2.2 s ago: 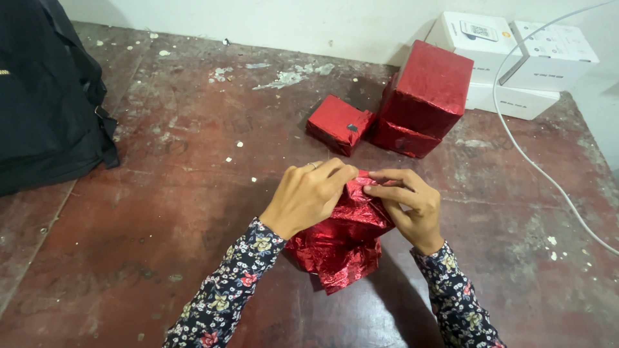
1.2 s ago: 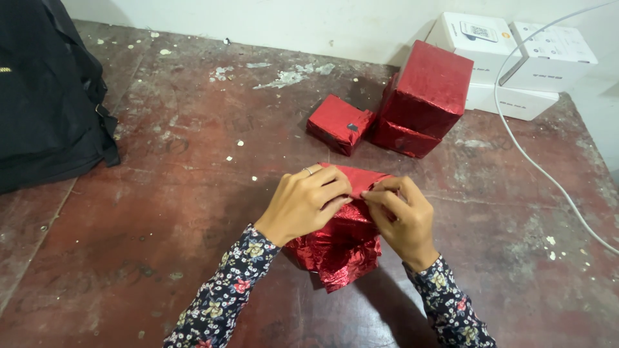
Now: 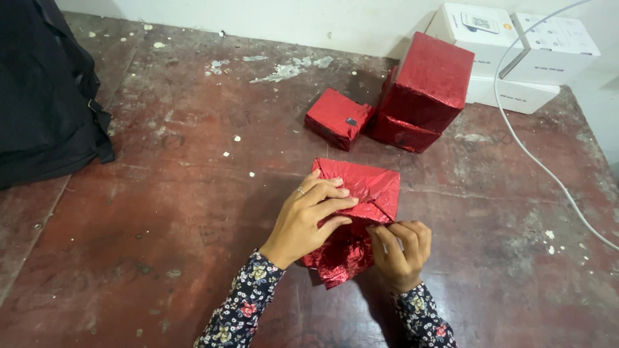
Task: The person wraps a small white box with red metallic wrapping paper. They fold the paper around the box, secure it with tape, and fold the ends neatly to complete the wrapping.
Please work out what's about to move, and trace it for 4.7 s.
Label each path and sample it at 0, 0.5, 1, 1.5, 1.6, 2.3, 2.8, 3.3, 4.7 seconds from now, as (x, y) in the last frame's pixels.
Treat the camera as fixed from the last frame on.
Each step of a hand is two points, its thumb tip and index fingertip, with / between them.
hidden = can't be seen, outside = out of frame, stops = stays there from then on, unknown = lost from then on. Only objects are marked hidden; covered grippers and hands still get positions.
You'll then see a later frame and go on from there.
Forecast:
box partly wrapped in red metallic paper: (352, 215) (350, 220) (347, 218) (349, 218) (349, 218) (349, 218) (352, 223) (336, 162) (373, 198)
left hand: (350, 219)/(353, 202) (345, 221)/(341, 210) (347, 223)/(337, 212) (347, 222)/(339, 210) (348, 222)/(338, 210) (349, 225)/(343, 190) (357, 221)/(377, 145) (268, 171)/(257, 152) (341, 215)/(310, 150)
right hand: (370, 225)/(379, 228) (360, 216)/(365, 209) (353, 203)/(365, 188) (381, 219)/(369, 198) (369, 226)/(358, 207) (404, 213)/(381, 194) (430, 229)/(432, 199) (430, 226)/(439, 197) (379, 212)/(425, 150)

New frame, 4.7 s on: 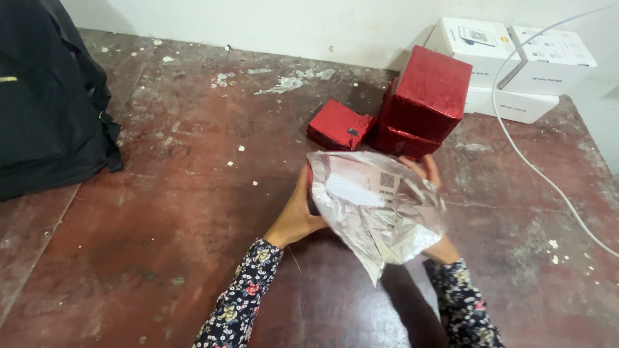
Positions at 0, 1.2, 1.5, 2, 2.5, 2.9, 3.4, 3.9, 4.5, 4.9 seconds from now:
box partly wrapped in red metallic paper: (372, 203) (355, 200) (356, 200) (364, 187) (367, 180) (371, 174) (370, 177) (373, 178) (383, 186) (388, 188)
left hand: (341, 219)/(311, 156) (349, 220)/(319, 149) (350, 216)/(318, 148) (354, 213)/(319, 147) (357, 210)/(316, 144) (357, 197)/(311, 138) (365, 175)/(315, 120) (368, 172)/(313, 116) (384, 174)/(386, 121) (388, 180)/(393, 126)
right hand: (378, 216)/(421, 156) (355, 182)/(312, 128) (319, 148)/(323, 145) (394, 201)/(371, 144) (435, 163)/(452, 147) (371, 229)/(434, 152) (437, 182)/(443, 141) (436, 171)/(445, 132) (432, 181)/(438, 182) (360, 238)/(355, 221)

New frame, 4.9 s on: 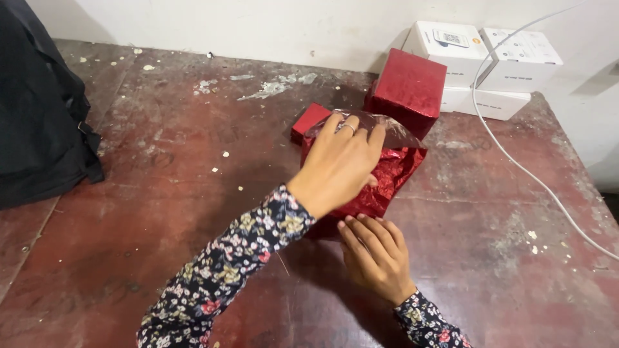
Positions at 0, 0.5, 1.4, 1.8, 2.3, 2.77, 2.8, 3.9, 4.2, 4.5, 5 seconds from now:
box partly wrapped in red metallic paper: (373, 188) (370, 186) (356, 171) (355, 171) (352, 172) (351, 174) (351, 174) (357, 169) stops
left hand: (372, 180)/(375, 126) (365, 174)/(373, 129) (337, 215)/(339, 201) (339, 217)/(348, 190) (365, 210)/(356, 201) (366, 210)/(361, 192) (366, 210)/(362, 190) (324, 166)/(299, 128) (312, 110)/(290, 81) (324, 147)/(307, 106) (308, 138)/(320, 80)
right hand: (348, 238)/(342, 221) (343, 229)/(343, 207) (348, 221)/(341, 197) (359, 204)/(359, 194) (388, 154)/(411, 119) (400, 147)/(423, 93) (404, 140)/(421, 95) (328, 212)/(332, 179) (327, 210)/(330, 179) (326, 207)/(332, 173) (325, 206)/(331, 171)

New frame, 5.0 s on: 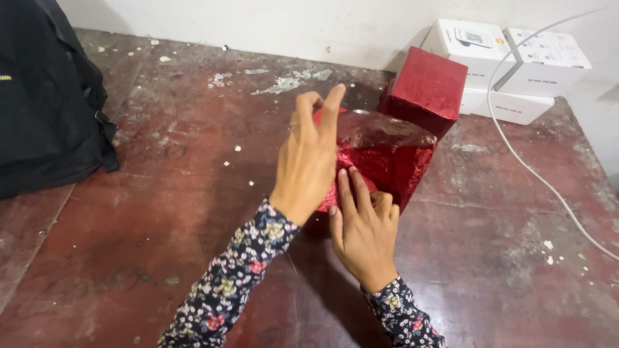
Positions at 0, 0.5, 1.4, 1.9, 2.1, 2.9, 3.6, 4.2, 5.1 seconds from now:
box partly wrapped in red metallic paper: (373, 168) (372, 166) (358, 166) (358, 170) (365, 170) (366, 169) (369, 166) (366, 173) (362, 188)
left hand: (322, 136)/(337, 78) (353, 206)/(353, 195) (350, 215)/(349, 187) (364, 211)/(358, 181) (365, 213)/(359, 182) (366, 209)/(359, 185) (340, 204)/(332, 175) (319, 142)/(307, 124) (370, 270)/(337, 219)
right hand: (336, 205)/(344, 170) (337, 208)/(344, 166) (369, 174)/(356, 140) (381, 180)/(407, 158) (407, 143)/(420, 131) (432, 138)/(472, 115) (350, 221)/(357, 195) (344, 219)/(355, 195) (401, 191)/(373, 173)

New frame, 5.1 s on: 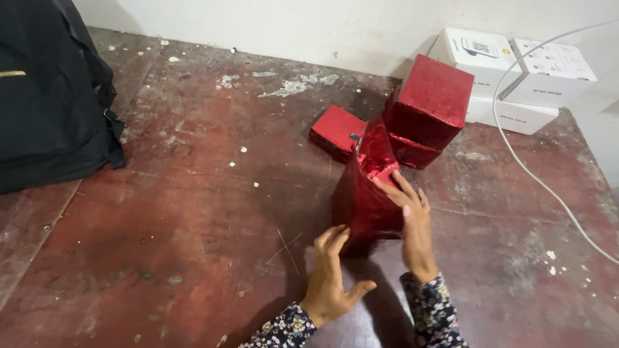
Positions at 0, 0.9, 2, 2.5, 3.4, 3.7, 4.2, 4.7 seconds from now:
box partly wrapped in red metallic paper: (368, 198) (378, 204) (361, 221) (362, 222) (369, 205) (379, 197) (368, 186) (376, 186)
left hand: (373, 280)/(342, 228) (374, 173)/(348, 128) (330, 217)/(318, 176) (341, 232)/(350, 167) (361, 231)/(327, 169) (367, 265)/(340, 213) (377, 248)/(367, 225) (365, 251)/(365, 227)
right hand: (407, 203)/(379, 183) (396, 215)/(382, 194) (417, 191)/(359, 212) (423, 186)/(357, 216) (380, 233)/(428, 172) (411, 200)/(417, 180) (385, 218)/(399, 184) (403, 240)/(424, 215)

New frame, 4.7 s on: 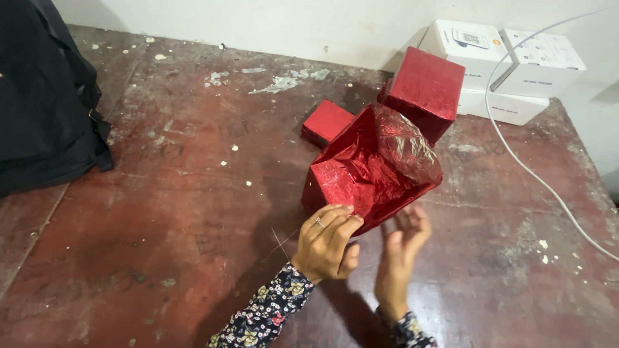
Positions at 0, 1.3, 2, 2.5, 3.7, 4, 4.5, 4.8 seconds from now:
box partly wrapped in red metallic paper: (368, 176) (370, 168) (362, 159) (351, 160) (363, 160) (363, 161) (353, 166) (366, 175)
left hand: (358, 242)/(358, 218) (324, 144)/(322, 88) (325, 206)/(331, 193) (332, 207)/(335, 190) (365, 202)/(361, 173) (370, 187)/(363, 169) (372, 160)/(359, 153) (364, 132)/(363, 119)
right hand: (396, 229)/(417, 203) (335, 203)/(343, 169) (334, 175)/(339, 148) (355, 165)/(340, 122) (383, 191)/(406, 172) (377, 192)/(391, 171) (370, 200)/(371, 178) (368, 201)/(368, 176)

